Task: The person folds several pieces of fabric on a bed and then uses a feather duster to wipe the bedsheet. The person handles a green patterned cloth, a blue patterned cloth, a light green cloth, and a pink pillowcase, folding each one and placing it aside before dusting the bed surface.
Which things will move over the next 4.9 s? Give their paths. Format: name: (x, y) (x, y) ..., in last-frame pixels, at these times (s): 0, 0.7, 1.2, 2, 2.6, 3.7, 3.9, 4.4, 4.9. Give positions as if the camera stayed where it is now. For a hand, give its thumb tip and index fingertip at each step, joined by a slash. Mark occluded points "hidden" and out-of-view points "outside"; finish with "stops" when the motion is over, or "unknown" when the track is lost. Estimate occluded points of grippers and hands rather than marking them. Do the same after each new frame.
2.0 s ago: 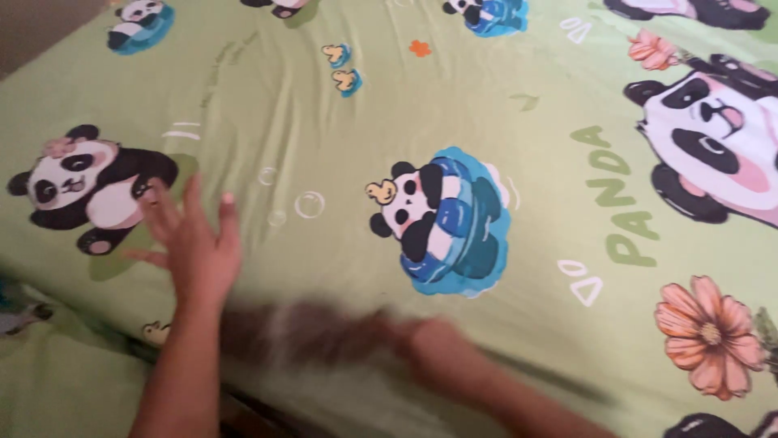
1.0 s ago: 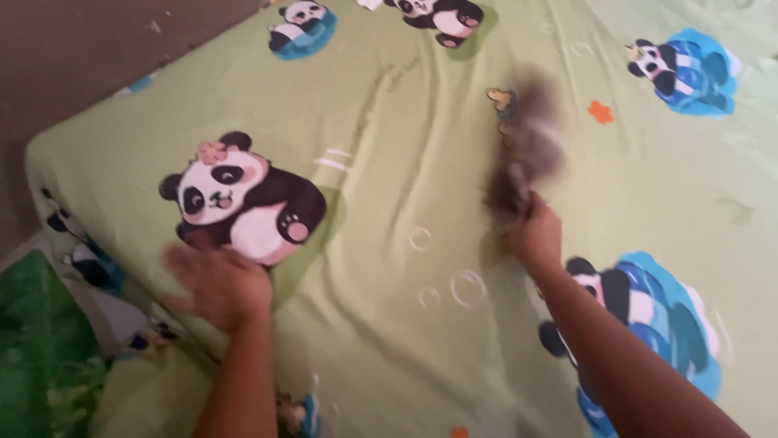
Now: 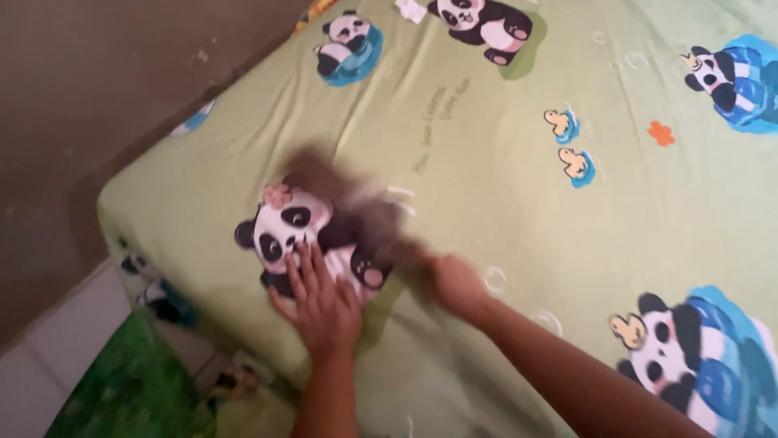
brown feather duster: (353, 209) (503, 188) (407, 260) (398, 309) (514, 161) (254, 231) (352, 119) (435, 149) (366, 253)
small white paper scrap: (411, 10) (411, 10) (411, 10) (411, 10) (411, 10) (250, 217) (247, 229) stops
left hand: (344, 278)/(322, 250) (321, 226)/(307, 217) (350, 176)/(327, 162) (388, 185)/(362, 155) (371, 192)/(347, 165) (363, 203)/(354, 169) (368, 214)/(352, 183) (363, 187)/(349, 160) (305, 175)/(306, 175)
right hand: (433, 272)/(428, 267) (557, 261)/(543, 239) (465, 320)/(451, 302) (491, 349)/(462, 330) (529, 226)/(523, 209) (353, 219)/(329, 211) (351, 189)/(353, 180) (434, 219)/(437, 197) (421, 309)/(414, 300)

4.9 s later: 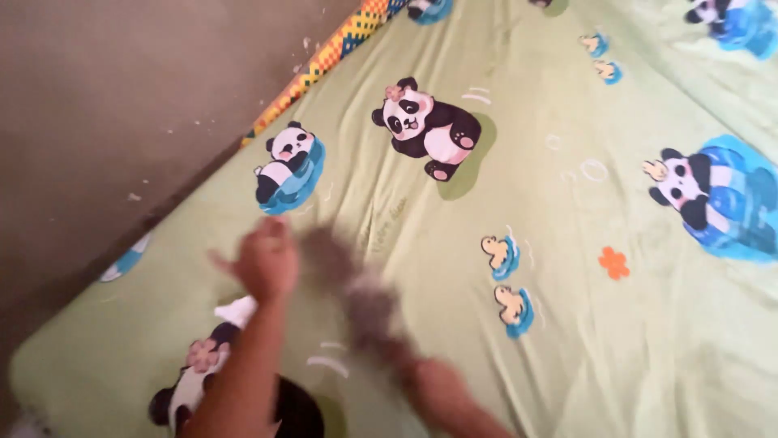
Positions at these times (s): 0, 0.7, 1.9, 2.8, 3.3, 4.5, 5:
brown feather duster: (362, 298) (355, 309) (617, 273) (560, 277) (536, 227) (356, 214) (431, 335)
left hand: (284, 225)/(286, 222) (244, 218)/(250, 213) (395, 273)/(395, 262) (399, 261)/(390, 228) (411, 268)/(408, 229) (410, 274)/(405, 232) (390, 250)/(385, 215)
right hand: (427, 362)/(419, 348) (402, 375)/(386, 356) (588, 347)/(588, 332) (605, 379)/(597, 368) (556, 279)/(555, 267) (436, 269)/(422, 252) (524, 427)/(513, 402)

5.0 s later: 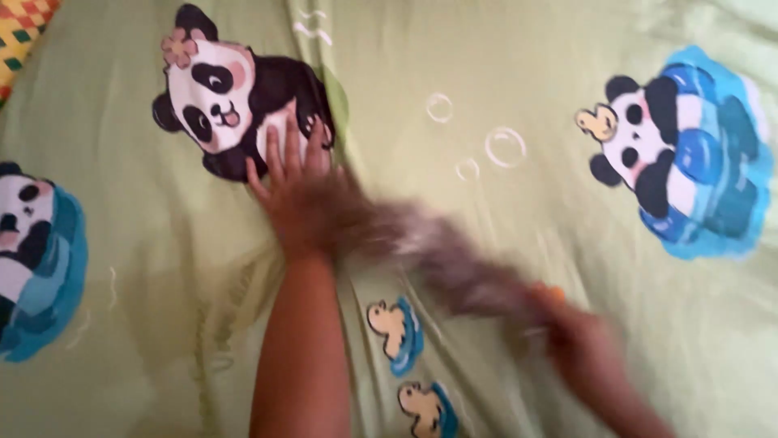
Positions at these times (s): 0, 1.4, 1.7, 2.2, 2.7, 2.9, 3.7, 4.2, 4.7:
brown feather duster: (425, 249) (291, 261) (497, 182) (706, 203) outside (642, 119) (755, 103) (639, 113) (691, 88)
left hand: (339, 169)/(314, 121) (325, 306)/(256, 245) (327, 314)/(244, 240) (319, 293)/(243, 221) (317, 265)/(261, 219) (358, 225)/(309, 177) (398, 224)/(367, 179) (400, 216)/(367, 169) (411, 196)/(384, 142)
right hand: (550, 326)/(533, 301) (411, 313)/(401, 288) (477, 291)/(481, 263) (663, 295)/(666, 279) outside (732, 264)/(720, 255) (751, 175)/(743, 161) (646, 196)/(636, 172) (686, 134)/(681, 115)

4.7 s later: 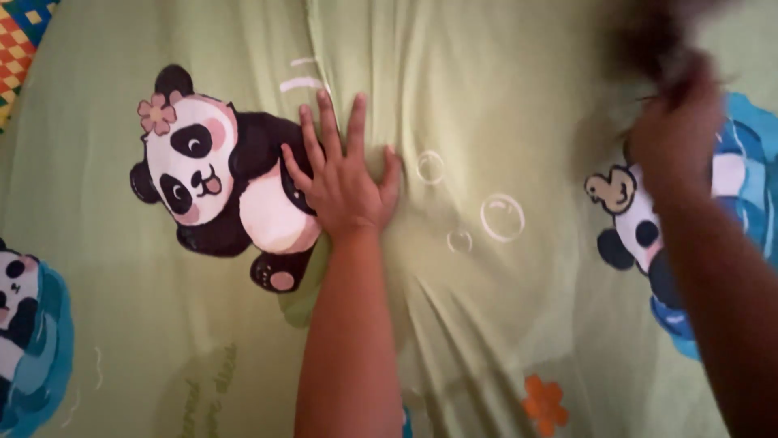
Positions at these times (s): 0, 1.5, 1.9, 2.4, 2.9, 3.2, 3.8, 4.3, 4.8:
brown feather duster: (656, 34) outside outside outside outside (461, 176) (619, 59) (619, 21) outside
left hand: (387, 151)/(358, 97) (401, 163)/(386, 98) (397, 164)/(382, 103) (382, 125)/(362, 59) (373, 176)/(363, 114) (376, 194)/(351, 126) (375, 207)/(325, 144) (361, 239)/(312, 138) (335, 229)/(316, 150)
right hand: (651, 82)/(647, 63) outside (593, 17)/outside (725, 248)/(724, 224) (742, 349)/(736, 322) (572, 297)/(565, 277) (644, 188)/(645, 167) (589, 170)/(596, 136) (671, 127)/(668, 118)

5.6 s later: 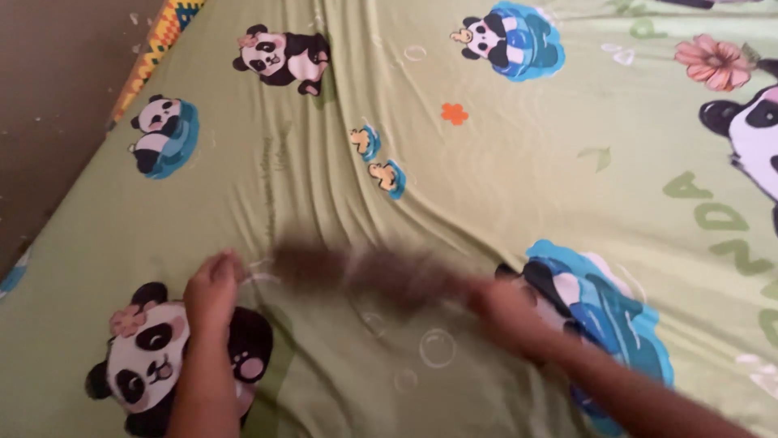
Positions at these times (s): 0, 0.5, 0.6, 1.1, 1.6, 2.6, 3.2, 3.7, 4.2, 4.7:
brown feather duster: (371, 273) (347, 229) (433, 184) (325, 240) (294, 273) (436, 155) (359, 241) (280, 322) (328, 228) (340, 260)
left hand: (239, 252)/(235, 253) (233, 253)/(211, 246) (224, 249)/(202, 242) (227, 234)/(205, 223) (237, 234)/(218, 223) (264, 258)/(236, 235) (264, 266)/(238, 244) (255, 252)/(231, 223) (246, 240)/(234, 219) (255, 246)/(240, 223)
right hand: (485, 309)/(479, 298) (429, 272)/(414, 256) (431, 260)/(428, 252) (366, 311)/(353, 294) (378, 300)/(359, 285) (472, 238)/(473, 226) (433, 280)/(422, 263) (375, 312)/(350, 294) (364, 306)/(347, 287) (424, 281)/(403, 272)

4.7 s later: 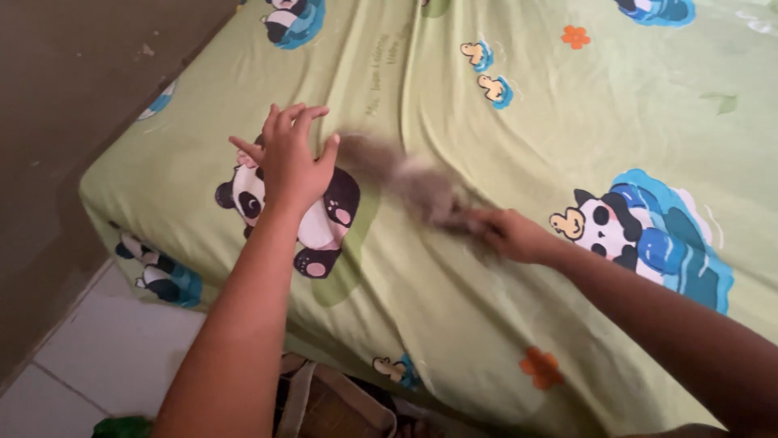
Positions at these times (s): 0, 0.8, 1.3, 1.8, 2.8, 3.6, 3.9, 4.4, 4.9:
brown feather duster: (407, 180) (365, 220) (362, 194) (511, 127) (399, 123) (328, 127) (358, 200) (393, 160) (380, 173)
left hand: (335, 142)/(325, 115) (343, 145)/(329, 113) (342, 144)/(308, 99) (344, 150)/(325, 107) (328, 162)/(310, 136) (323, 160)/(301, 132) (316, 166)/(295, 138) (303, 179)/(281, 148) (301, 184)/(257, 130)
right hand: (489, 219)/(469, 206) (429, 243)/(414, 231) (421, 254)/(395, 229) (496, 203)/(497, 190) (483, 170)/(470, 156) (381, 220)/(359, 201) (435, 214)/(423, 205) (471, 218)/(460, 204) (434, 228)/(417, 209)

